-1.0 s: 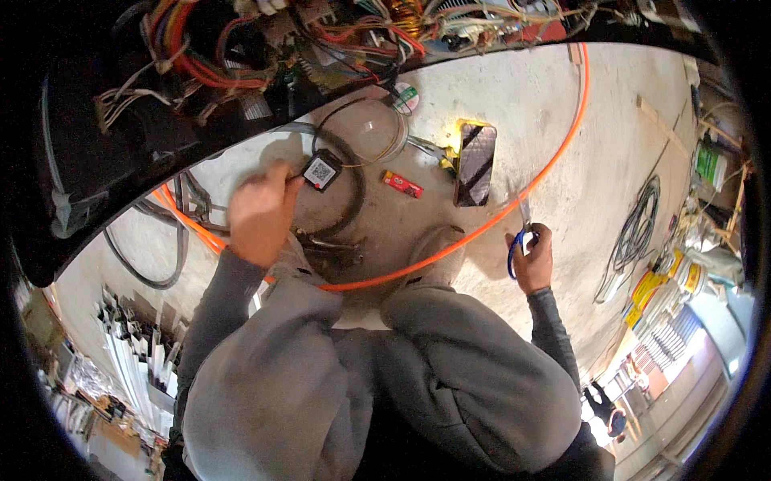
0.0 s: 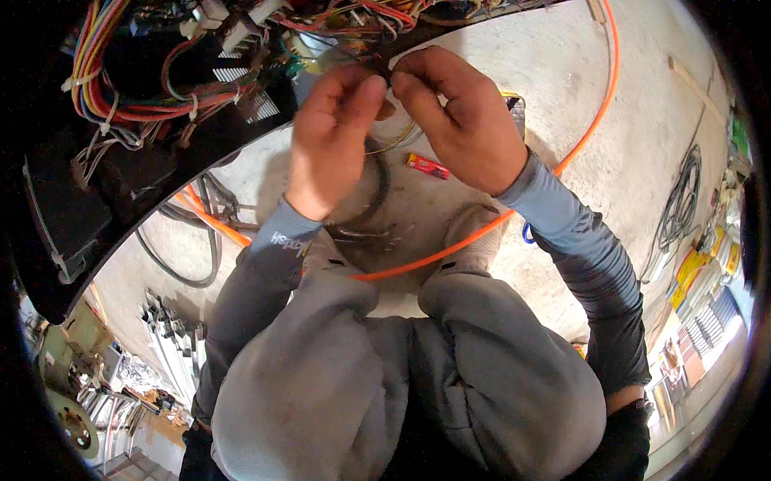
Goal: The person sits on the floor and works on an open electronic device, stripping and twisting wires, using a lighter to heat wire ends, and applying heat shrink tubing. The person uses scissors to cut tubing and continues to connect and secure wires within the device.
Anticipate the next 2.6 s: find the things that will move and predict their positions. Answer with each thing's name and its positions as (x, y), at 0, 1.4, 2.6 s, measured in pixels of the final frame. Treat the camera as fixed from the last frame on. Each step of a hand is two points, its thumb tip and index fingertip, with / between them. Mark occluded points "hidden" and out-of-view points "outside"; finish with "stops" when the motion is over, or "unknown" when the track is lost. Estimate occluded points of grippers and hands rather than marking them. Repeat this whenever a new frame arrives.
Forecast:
thin black wire: (388, 76) (396, 72) (398, 54)
left hand: (376, 82)/(379, 78) (367, 77)/(393, 61) (311, 60)/(326, 62)
right hand: (404, 87)/(402, 75) (410, 78)/(399, 68) (409, 60)/(412, 44)

